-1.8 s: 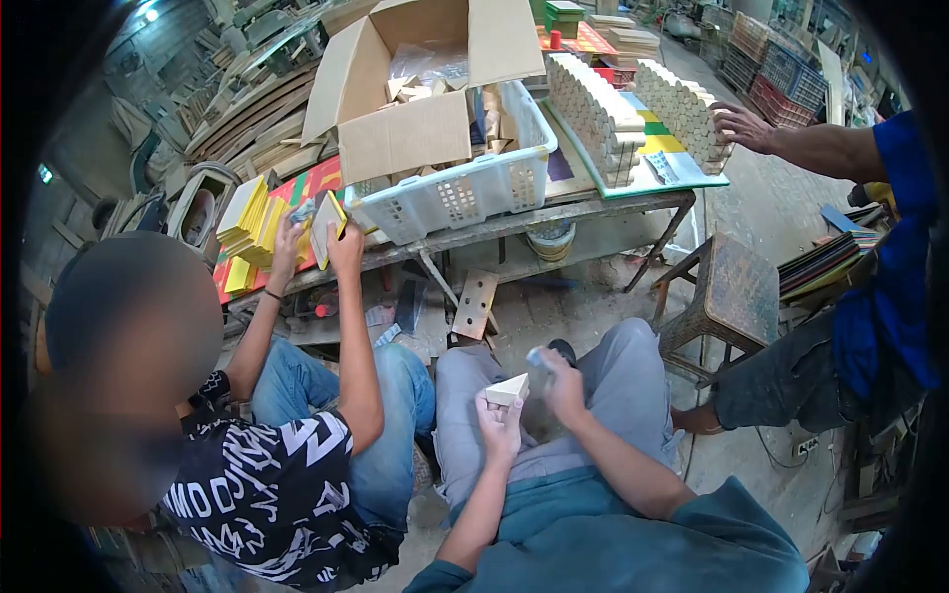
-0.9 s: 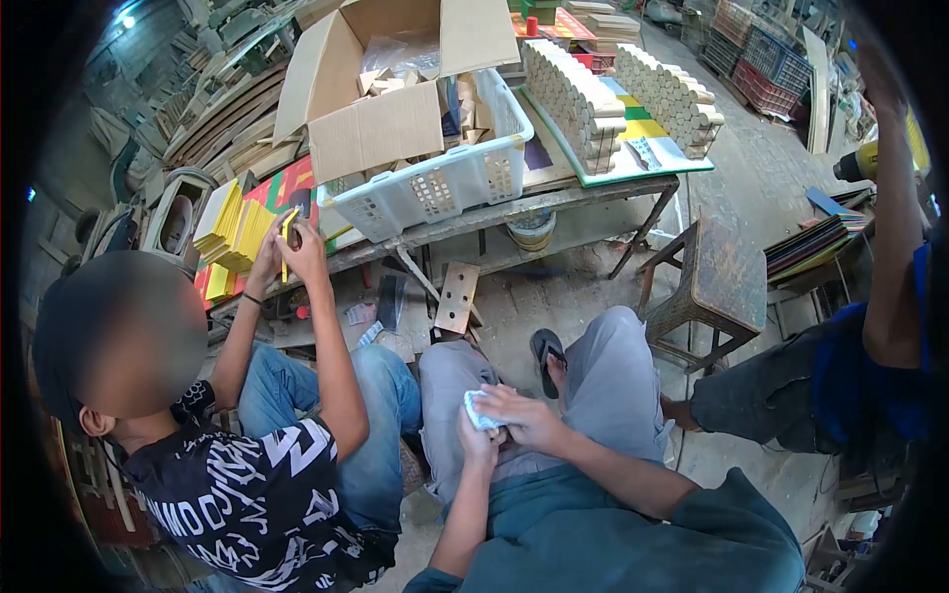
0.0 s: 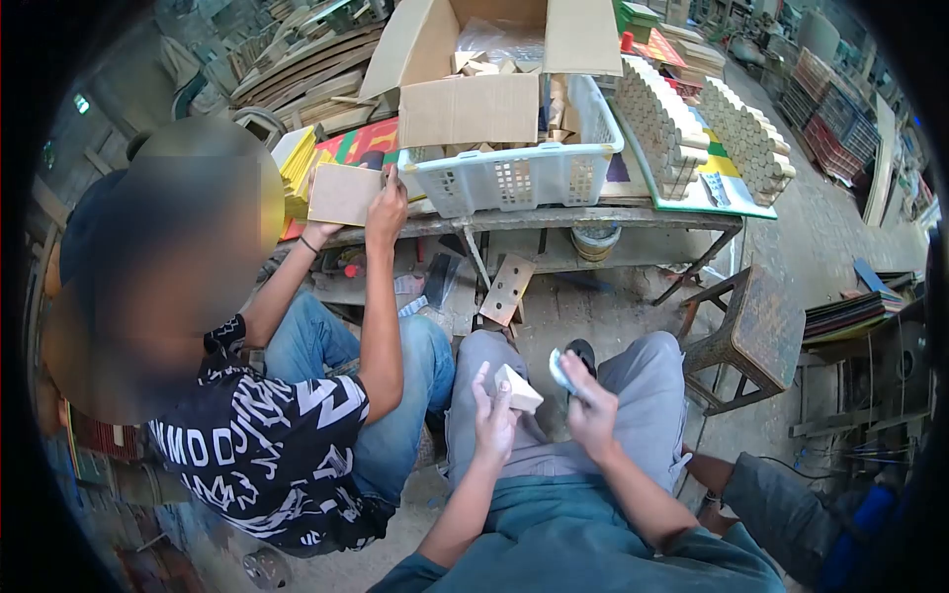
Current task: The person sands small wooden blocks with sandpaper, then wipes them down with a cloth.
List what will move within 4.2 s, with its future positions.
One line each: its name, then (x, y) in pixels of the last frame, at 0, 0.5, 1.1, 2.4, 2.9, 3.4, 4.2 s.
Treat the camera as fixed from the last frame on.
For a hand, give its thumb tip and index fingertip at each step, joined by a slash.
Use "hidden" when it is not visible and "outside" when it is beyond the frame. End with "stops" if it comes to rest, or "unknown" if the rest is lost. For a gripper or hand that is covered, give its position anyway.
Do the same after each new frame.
blue-and-white sandpaper piece: (562, 371) (559, 357) (525, 400) (543, 381) (536, 389) (535, 390) (549, 395)
left hand: (507, 388)/(490, 365) (528, 402)/(516, 383) (516, 383)/(540, 385) (518, 384)/(524, 396) (518, 383)/(537, 384) stops
right hand: (579, 395)/(563, 365) (582, 379)/(568, 348) (536, 420)/(517, 397) (553, 406)/(543, 374) (549, 416)/(540, 387) (550, 414)/(539, 391) (559, 414)/(545, 389)

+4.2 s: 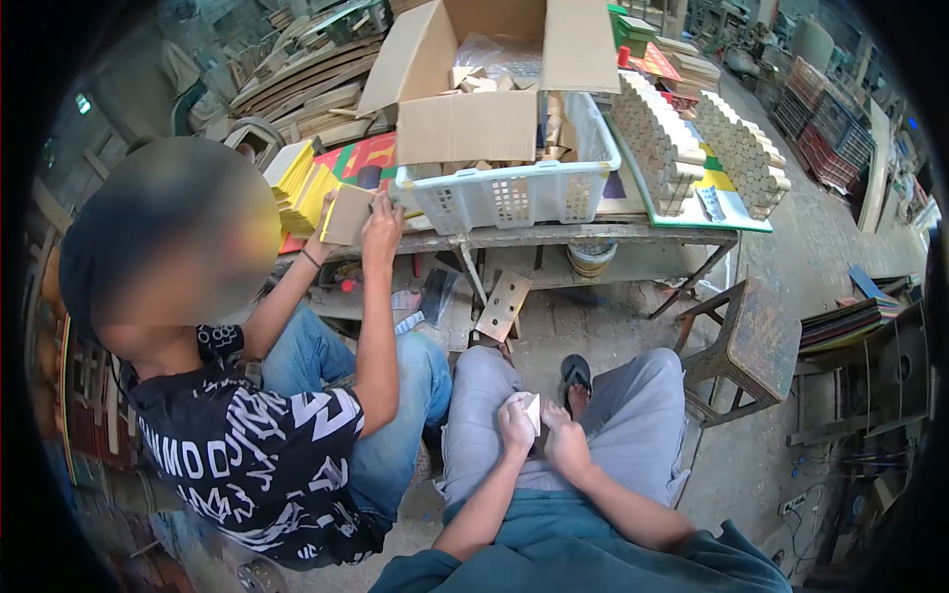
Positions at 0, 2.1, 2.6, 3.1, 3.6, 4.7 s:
triangular wooden block: (531, 412) (525, 406) (527, 395) (529, 383) hidden (529, 383)
blue-and-white sandpaper piece: (546, 411) (564, 378) (539, 388) (533, 400) (549, 382) (576, 375)
left hand: (516, 401)/(530, 396) (517, 391)/(529, 385) (531, 395)/(532, 386) (514, 381)/(533, 379) (542, 396)/(544, 379) (519, 386)/(526, 372)
right hand: (555, 430)/(542, 405) (572, 395)/(562, 371) (550, 407)/(537, 383) (555, 416)/(533, 395) (558, 406)/(548, 374) (576, 392)/(577, 368)

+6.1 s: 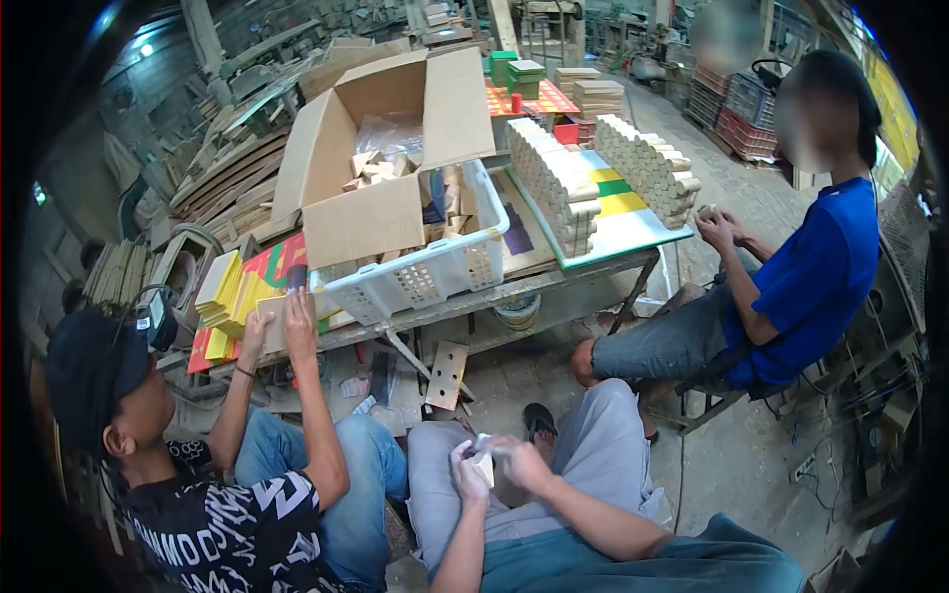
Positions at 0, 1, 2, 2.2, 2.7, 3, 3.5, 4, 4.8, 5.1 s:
triangular wooden block: (482, 467) (508, 434) (489, 429) (491, 432) (497, 439) (501, 446) (508, 455) (505, 440) (500, 415) (494, 424)
blue-and-white sandpaper piece: (488, 446) (530, 405) (509, 430) (513, 457) (536, 463) (524, 470) (533, 401) (515, 424) (529, 424) (546, 423)
left hand: (465, 459)/(467, 443) (496, 429)/(498, 405) (500, 439)/(489, 422) (504, 457)/(501, 440) (515, 462)/(526, 447) (492, 458)/(515, 446) (484, 440)/(517, 443) (484, 413)/(499, 398) (495, 427)/(495, 410) (497, 436)/(470, 419)
right hand: (501, 462)/(484, 446) (547, 415)/(528, 399) (536, 445)/(509, 434) (543, 465)/(511, 458) (563, 472)/(535, 461) (558, 471)/(528, 462) (554, 436)/(529, 422) (548, 429)/(512, 420) (547, 443)/(519, 427) (569, 432)/(541, 418)

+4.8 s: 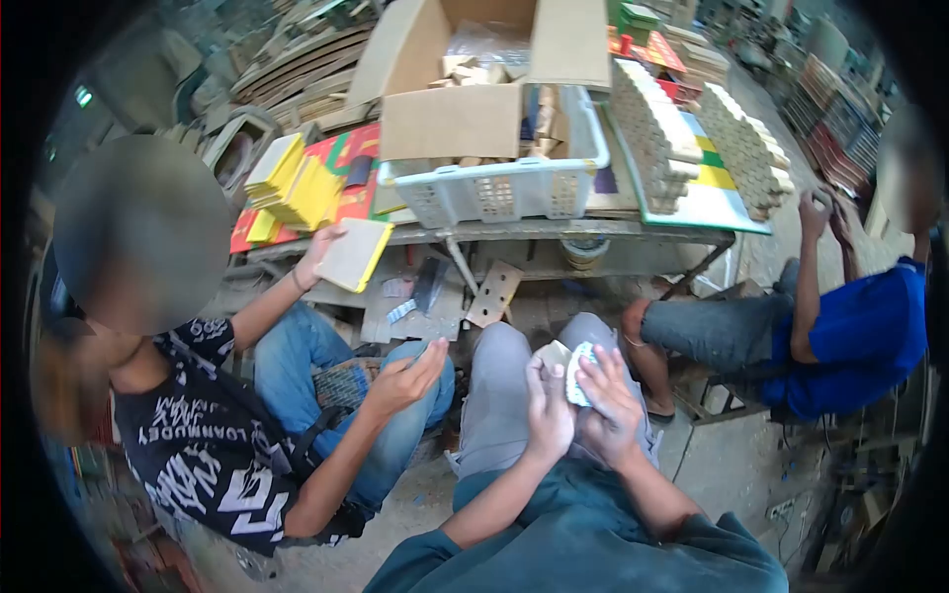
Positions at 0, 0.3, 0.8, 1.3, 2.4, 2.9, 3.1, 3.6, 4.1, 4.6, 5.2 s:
triangular wooden block: (553, 356) (547, 364) (551, 393) (540, 391) (559, 432) (578, 407) (587, 395) (565, 356) (575, 379) (580, 397) (534, 385)
blue-and-white sandpaper piece: (581, 374) (598, 377) (584, 388) (572, 416) (585, 403) (593, 399) (629, 321) (600, 380) (609, 391) (619, 356) (557, 375)
left hand: (546, 367)/(548, 349) (548, 377)/(523, 352) (568, 406)/(531, 380) (538, 406)/(523, 370) (518, 408)/(558, 393) (535, 379)/(582, 359) (562, 387)/(582, 351) (578, 379)/(559, 338) (559, 358)/(591, 341) (578, 377)/(596, 375) (524, 362)/(544, 365)
right hand: (592, 398)/(573, 375) (616, 393)/(596, 371) (601, 408)/(578, 383) (588, 436)/(560, 422) (602, 443)/(573, 430) (629, 409)/(598, 399) (643, 353)/(620, 332) (620, 400)/(600, 374) (636, 401)/(612, 391) (637, 393)/(625, 361) (556, 400)/(549, 372)

